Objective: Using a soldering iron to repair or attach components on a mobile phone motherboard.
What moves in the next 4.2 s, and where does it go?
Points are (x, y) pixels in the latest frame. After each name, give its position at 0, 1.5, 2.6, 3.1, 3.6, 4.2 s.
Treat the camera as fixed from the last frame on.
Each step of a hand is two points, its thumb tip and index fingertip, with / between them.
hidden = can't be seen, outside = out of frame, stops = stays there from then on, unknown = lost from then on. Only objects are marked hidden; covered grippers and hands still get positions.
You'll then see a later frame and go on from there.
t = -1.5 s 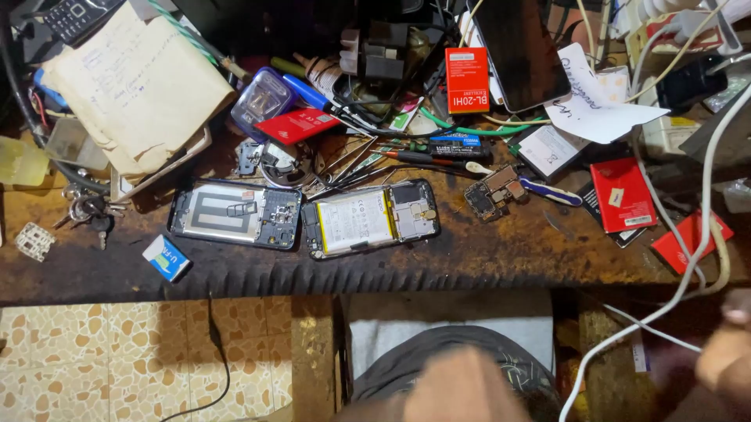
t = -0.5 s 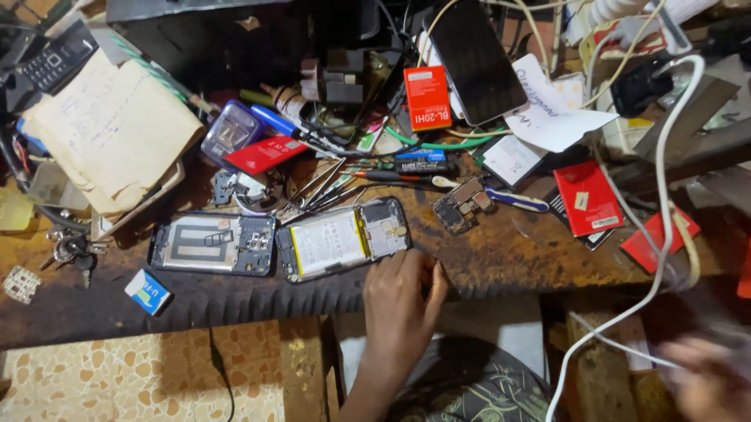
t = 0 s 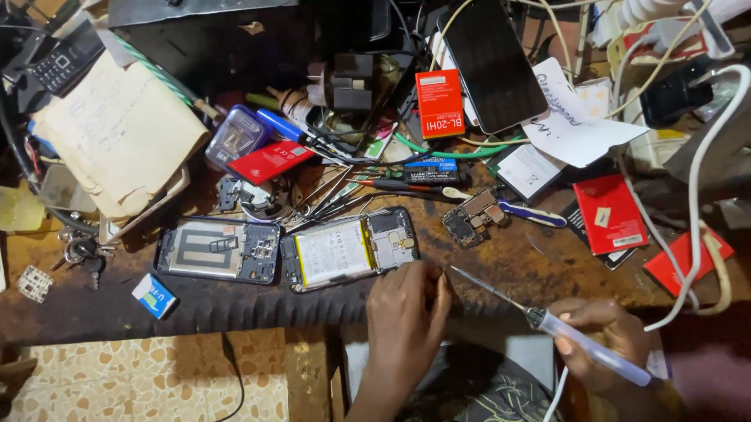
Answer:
soldering iron with translucent handle: (552, 325) (541, 323) (544, 322) (526, 313) (523, 331) (517, 313)
left hand: (442, 281)/(438, 284) (446, 279)/(440, 279) (446, 281)/(440, 284) (472, 346)/(469, 343) (479, 380)/(477, 377) (483, 365)/(479, 359)
right hand: (557, 337)/(570, 323) (544, 335)/(559, 323) (556, 344)/(557, 317) (504, 356)/(526, 334) (504, 367)/(522, 362) (499, 351)/(512, 343)

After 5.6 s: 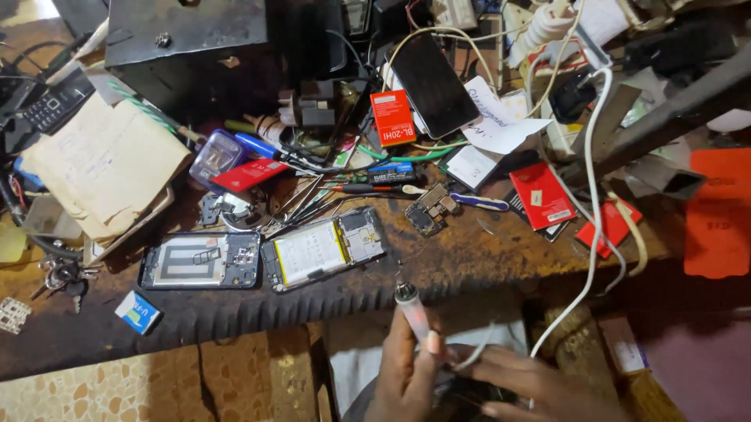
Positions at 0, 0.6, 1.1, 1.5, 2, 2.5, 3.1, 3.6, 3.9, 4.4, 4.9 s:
soldering iron with translucent handle: (410, 305) (435, 347) (434, 347) (434, 350) (430, 354) (432, 349) (429, 351) (425, 349) (425, 346) (430, 332) (515, 295)
small thin metal blade: (486, 226) (483, 261) (479, 274) (469, 274) hidden hidden hidden hidden hidden hidden hidden
left hand: (431, 334)/(441, 332) (432, 364)/(433, 386) (425, 362)/(446, 374) (426, 366)/(439, 383) (427, 373)/(433, 387) (438, 366)/(434, 375) (422, 364)/(437, 373) (427, 368)/(417, 382) (425, 369)/(415, 374) (422, 358)/(446, 351) (535, 334)/(528, 329)
right hand: (481, 405)/(443, 356) (502, 296)/(497, 261) (489, 285)/(491, 270) (474, 275)/(475, 270) (478, 261)/(479, 263) (470, 265)/(474, 264) (470, 267)/(475, 267) (475, 270)/(477, 268) (475, 266)/(478, 264) (517, 280)/(524, 282) unknown

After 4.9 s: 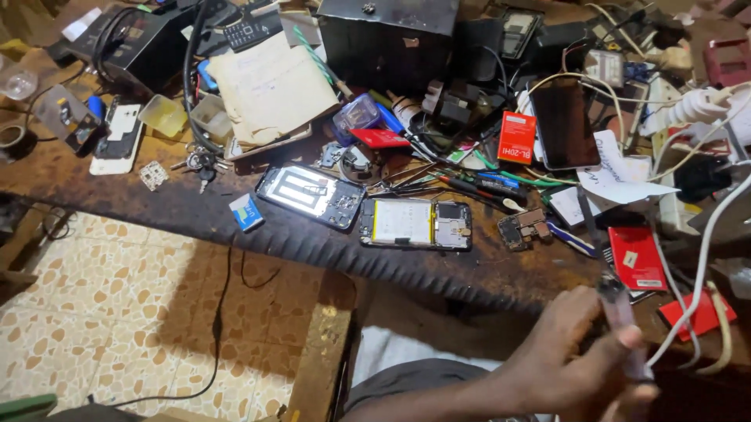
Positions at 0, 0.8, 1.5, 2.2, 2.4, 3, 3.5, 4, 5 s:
soldering iron with translucent handle: (615, 302) (655, 323) (594, 288) (590, 301) (601, 302) (583, 318) stops
strand of silver solder wire: hidden hidden (496, 307) (520, 297) (499, 272) (507, 259) (510, 255) stops
left hand: (631, 335)/(612, 339) (362, 191)/(375, 172) (453, 286)/(449, 288) (510, 313)/(509, 313) (498, 287)/(491, 288) (508, 268)/(501, 264) (507, 265)/(502, 262) stops

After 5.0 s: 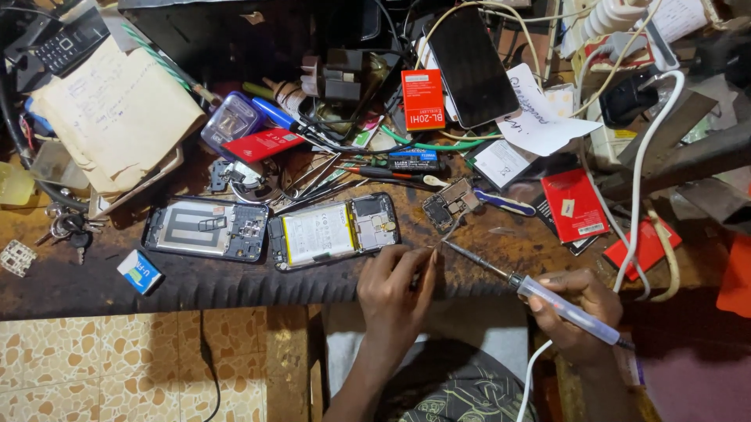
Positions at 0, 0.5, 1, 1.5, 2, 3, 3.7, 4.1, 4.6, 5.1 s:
left hand: (435, 258)/(429, 253) (432, 256)/(427, 252) (439, 266)/(435, 253) (429, 271)/(426, 259) (412, 279)/(411, 277) (417, 284)/(416, 270) (419, 276)/(419, 267) (417, 277)/(418, 265) (415, 280)/(415, 269) (416, 284)/(415, 268)
right hand: (534, 297)/(547, 286) (537, 297)/(550, 286) (539, 295)/(553, 285) (547, 300)/(562, 289) (535, 311)/(546, 299) (537, 305)/(550, 295) (535, 305)/(547, 294) stops

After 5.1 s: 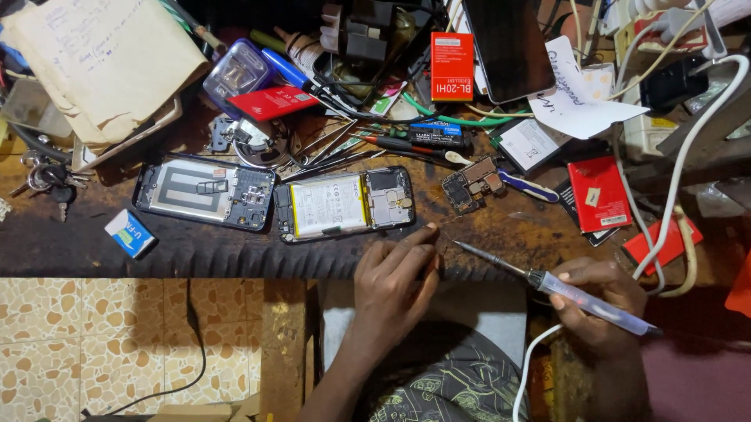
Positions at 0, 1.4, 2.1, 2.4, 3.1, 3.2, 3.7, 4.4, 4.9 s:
soldering iron with translucent handle: (550, 284) (548, 292) (548, 292) (548, 291) (585, 294) (590, 293) (744, 372) outside (634, 283)
left hand: (434, 265)/(435, 249) (433, 266)/(435, 250) (433, 264)/(437, 247) (431, 264)/(434, 249) (428, 272)/(425, 271) (415, 274)/(415, 267) (411, 156)/(397, 122) (413, 218)/(412, 202) (435, 235)/(435, 215)
right hand: (550, 296)/(565, 282) (548, 309)/(557, 296) (547, 307)/(556, 297) (549, 306)/(558, 295) (600, 306)/(605, 287) (611, 305)/(606, 282) (732, 386)/outside outside (652, 327)/(635, 290)

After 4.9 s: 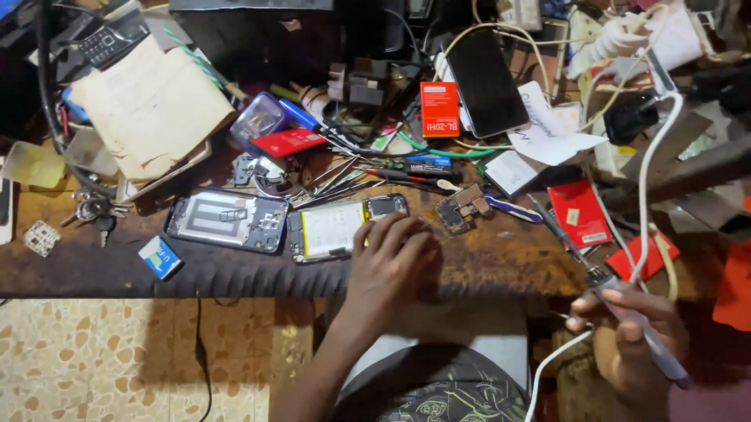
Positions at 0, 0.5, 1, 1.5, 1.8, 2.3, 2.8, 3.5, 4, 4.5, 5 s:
soldering iron with translucent handle: (610, 291) (560, 280) (520, 251) (489, 240) (474, 242) (479, 228) (474, 226) (459, 227) (454, 227) stops
left hand: (430, 251)/(429, 234) (445, 241)/(443, 234) (452, 255)/(447, 253) (449, 268)/(446, 263) (435, 273)/(430, 274) (348, 227)/(346, 227) (345, 194)/(345, 191) (351, 196)/(351, 192) stops
right hand: (629, 329)/(614, 298) (572, 306)/(560, 286) (505, 286)/(509, 266) (466, 272)/(481, 256) (453, 275)/(466, 261) (479, 252)/(483, 228) (474, 241)/(483, 219) (467, 228)/(470, 222) (464, 231)/(465, 223) stops

